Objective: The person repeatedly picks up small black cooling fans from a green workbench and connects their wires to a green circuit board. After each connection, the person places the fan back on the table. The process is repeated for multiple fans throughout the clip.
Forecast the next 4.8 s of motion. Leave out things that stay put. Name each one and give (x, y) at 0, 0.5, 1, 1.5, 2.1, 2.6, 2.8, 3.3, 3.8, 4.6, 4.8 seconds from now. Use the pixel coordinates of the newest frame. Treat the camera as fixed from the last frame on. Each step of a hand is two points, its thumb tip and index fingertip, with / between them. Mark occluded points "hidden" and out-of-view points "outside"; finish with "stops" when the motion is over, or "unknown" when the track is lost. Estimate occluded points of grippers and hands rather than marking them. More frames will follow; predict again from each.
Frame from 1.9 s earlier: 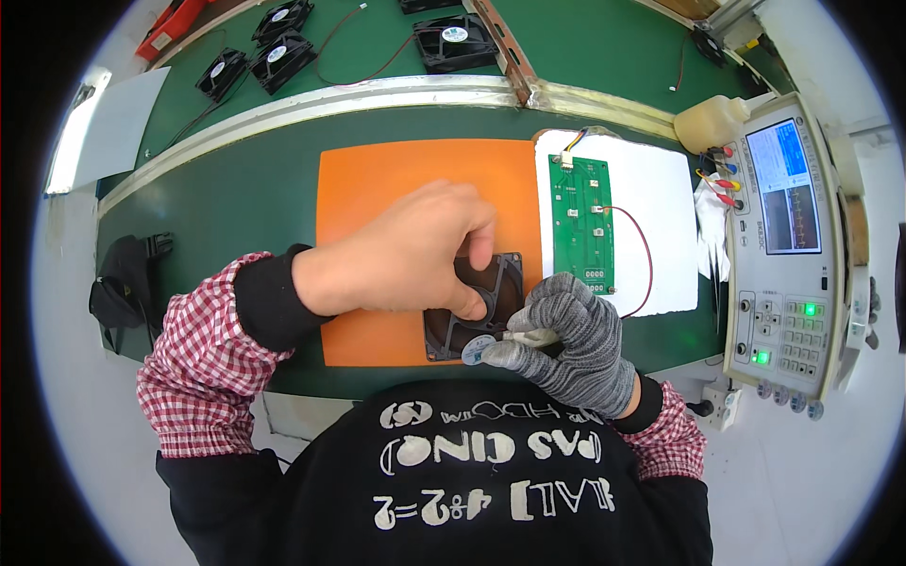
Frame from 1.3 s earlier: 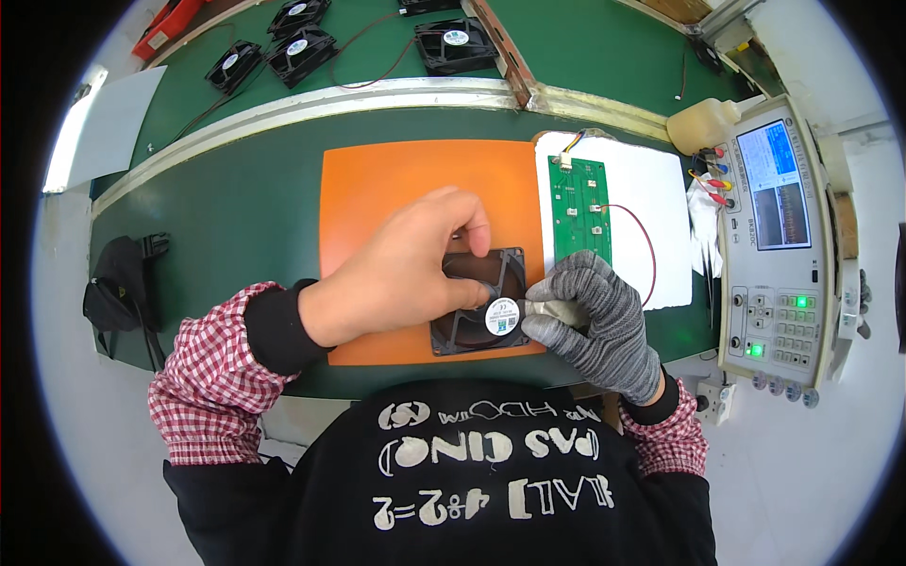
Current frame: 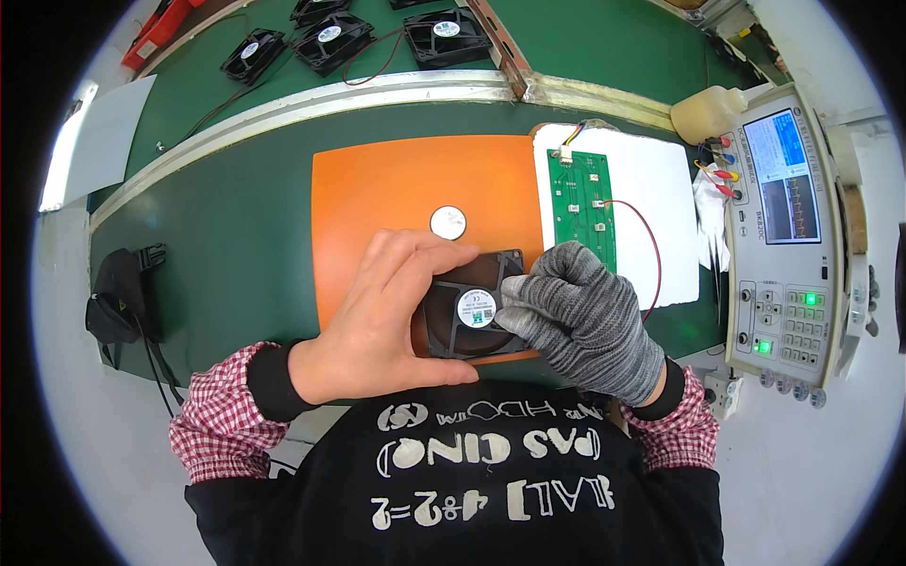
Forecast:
black cooling fan: hidden (474, 305) (475, 308) (583, 461) (649, 272) outside stops
black cooling fan: (446, 37) (446, 37) (446, 37) (446, 37) (446, 37) (446, 37) (457, 53) outside (170, 26) (329, 110) (452, 208)
small knife with cream handle: (518, 300) (514, 301) (618, 268) (719, 232) stops
round white label sticker: (476, 308) (478, 308) (477, 311) (561, 461) (604, 273) outside stops
right hand: (510, 317)/(515, 293) (507, 315)/(514, 292) (724, 220)/(733, 205) (583, 215)/(588, 205) (590, 210)/(596, 202) (665, 220)/(673, 195) (639, 216)/(650, 179) (652, 308)/(612, 282) (602, 266)/(588, 244) (610, 230)/(607, 218) (584, 206)/(594, 198)

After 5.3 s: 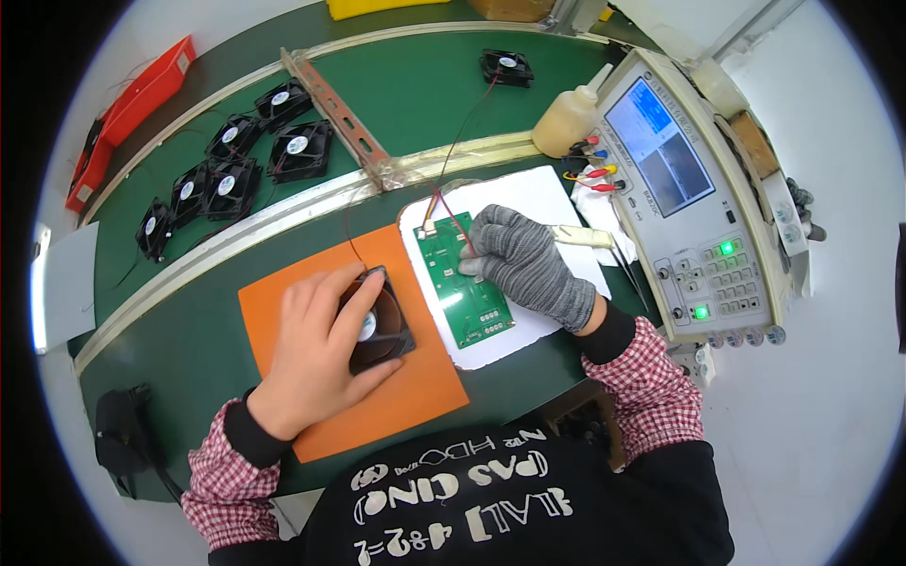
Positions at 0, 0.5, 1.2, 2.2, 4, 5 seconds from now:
black cooling fan: (368, 323) (184, 442) (471, 38) stops
black cooling fan: (300, 150) (300, 150) (300, 150) (103, 220) (368, 294) (535, 48)
black cooling fan: (229, 187) (229, 187) (229, 187) (229, 187) (229, 187) (278, 279)
left hand: (389, 366)/(377, 278) (176, 416)/(234, 403) (451, 153)/(434, 165) (119, 208)/(91, 213) (390, 338)/(337, 190) (288, 324)/(288, 325)
right hand: (467, 273)/(483, 260) (461, 270)/(475, 261) (472, 241)/(475, 226) (489, 399)/(485, 388) (474, 267)/(472, 252) (483, 251)/(478, 240)

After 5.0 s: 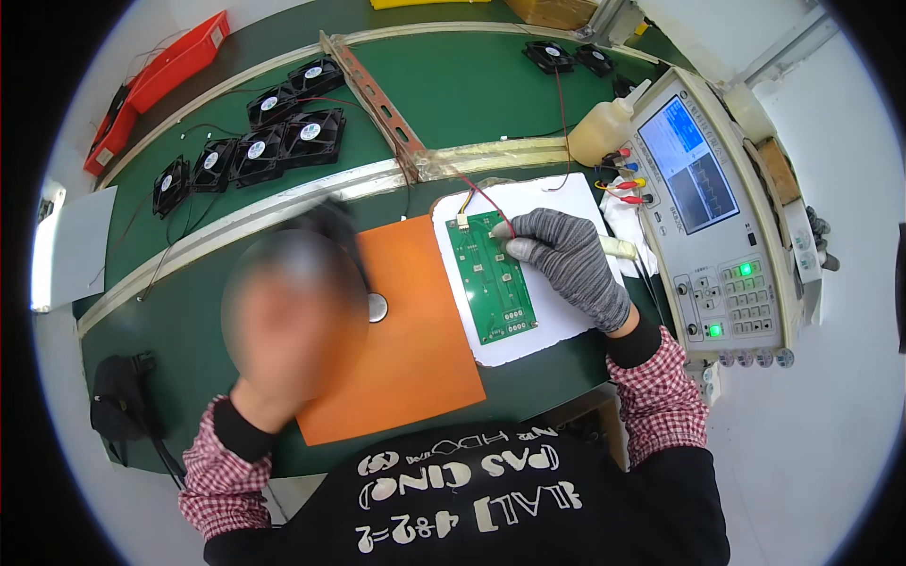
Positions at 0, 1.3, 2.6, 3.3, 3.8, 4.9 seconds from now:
black cooling fan: (309, 258) (267, 432) (593, 63) stops
black cooling fan: (313, 136) (313, 136) (380, 310) (416, 352) (315, 505) (637, 75)
black cooling fan: (259, 156) (259, 156) (259, 156) (259, 156) (259, 156) (265, 220)
left hand: (312, 304)/(311, 306) (180, 420)/(346, 405) (360, 330)/(402, 312) (416, 405)/(400, 309) (155, 483)/(344, 428) (263, 266)/(297, 226)
right hand: (512, 251)/(508, 240) (495, 270)/(498, 254) (505, 258)/(505, 245) (491, 273)/(512, 256) (484, 275)/(503, 259) (529, 258)/(520, 248)

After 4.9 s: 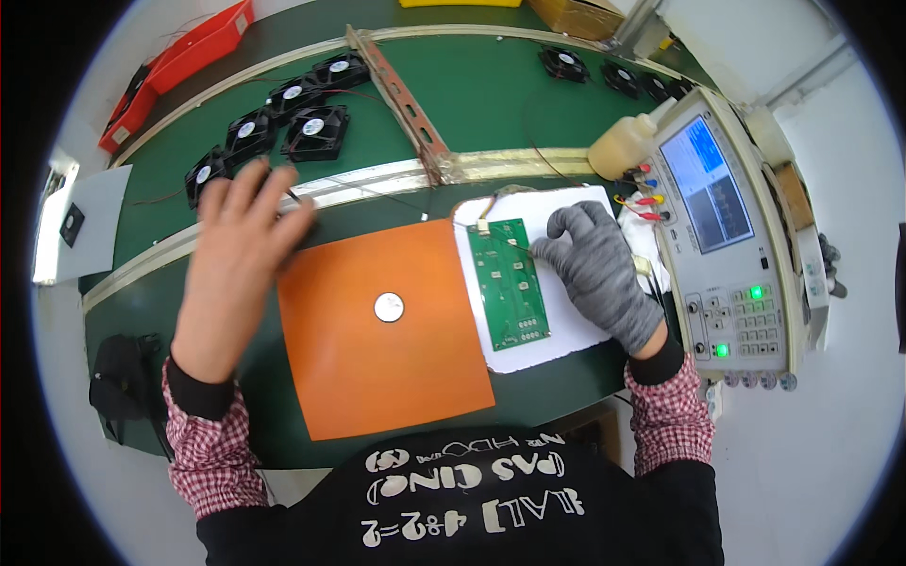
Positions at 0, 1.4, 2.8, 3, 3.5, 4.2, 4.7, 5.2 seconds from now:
black cooling fan: (283, 215) (463, 367) (588, 78) stops
black cooling fan: (316, 132) (316, 132) (390, 317) (396, 328) (396, 406) (495, 96) (547, 81) (547, 81)
black cooling fan: (294, 95) (294, 95) (294, 95) (294, 95) (294, 95) (294, 95) (410, 192) (199, 156)
round white label sticker: hidden hidden (296, 96) (296, 96) (296, 96) (296, 96) (407, 195) (182, 165)
left hand: (278, 261)/(315, 223) (428, 389)/(412, 278) (405, 330)/(393, 262) (410, 377)/(416, 274) (385, 525)/(403, 366) (442, 149)/(442, 72) (385, 254)/(388, 246) (242, 197)/(231, 194)
right hand: (544, 267)/(535, 257) (510, 276)/(519, 264) (519, 266)/(511, 248) (524, 274)/(507, 257) (515, 273)/(508, 260) (535, 258)/(531, 247) (502, 296)/(531, 213) (525, 301)/(516, 286)

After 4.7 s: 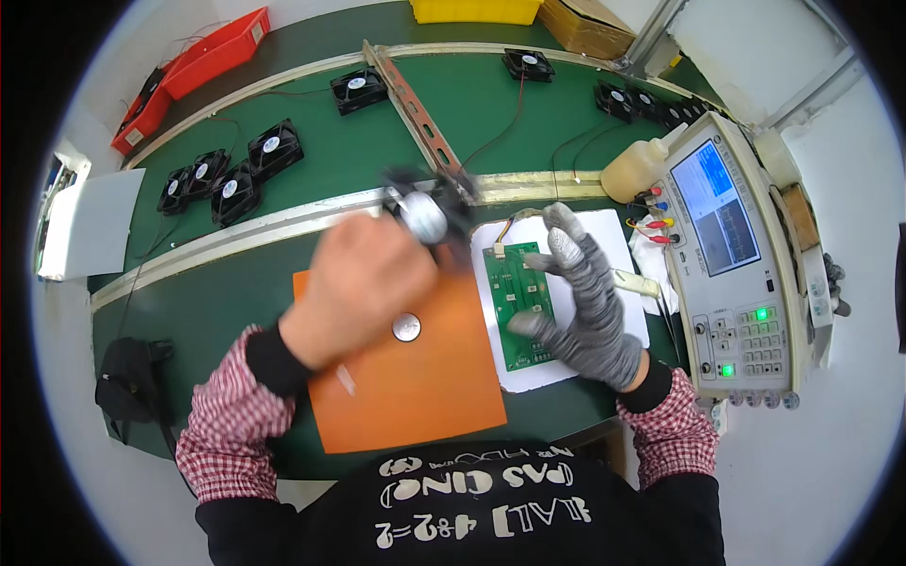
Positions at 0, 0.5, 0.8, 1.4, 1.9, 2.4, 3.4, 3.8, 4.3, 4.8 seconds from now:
black cooling fan: (428, 215) (214, 171) (427, 334) (432, 360) (427, 345) (437, 370) (440, 374) stops
small knife with cream handle: (636, 283) (636, 283) (636, 283) (636, 283) (633, 268) (630, 251) (486, 370) (524, 383) (500, 402) (485, 415)
round white label sticker: (423, 216) (196, 178) (424, 333) (418, 377) (418, 346) (433, 372) (435, 376) (473, 397) (458, 418) (447, 427)
left hand: (400, 274)/(403, 267) (257, 213)/(246, 211) (419, 391)/(409, 346) (435, 382)/(424, 301) (427, 388)/(426, 295) (439, 416)/(433, 323) (447, 413)/(439, 326) (460, 429)/(437, 329) (445, 398)/(442, 407) (433, 370)/(426, 350)
right hand: (516, 318)/(548, 238) (537, 323)/(529, 308) (532, 292)/(535, 279) (529, 294)/(534, 282) (587, 274)/(584, 254) (624, 279)/(627, 255) (458, 380)/(476, 359) (483, 403)/(524, 380) (465, 418)/(500, 393) (459, 437)/(482, 412)

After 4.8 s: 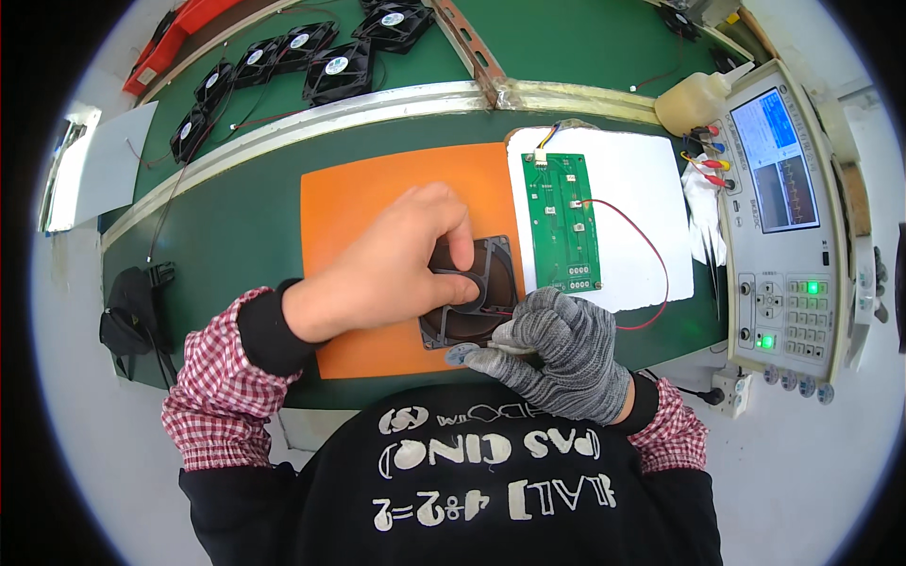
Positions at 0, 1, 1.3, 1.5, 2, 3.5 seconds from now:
black cooling fan: (469, 291) (461, 291) (461, 289) (464, 288) (465, 291) outside
black cooling fan: (338, 72) (338, 72) (338, 72) (338, 72) (338, 72) (445, 114)
small knife with cream handle: (510, 344) (506, 290) (503, 288) (502, 289) (665, 183) (690, 202)
round white label sticker: (463, 352) (463, 294) (463, 293) (465, 290) (466, 294) outside
left hand: (455, 286)/(448, 261) (450, 352)/(450, 243) (456, 362)/(452, 257) (452, 361)/(451, 287) (453, 358)/(459, 268) (401, 174)/(409, 165)
right hand: (476, 367)/(505, 340) (502, 304)/(505, 280) (502, 304)/(506, 281) (504, 302)/(506, 274) (664, 204)/(672, 189) (576, 227)/(596, 156)

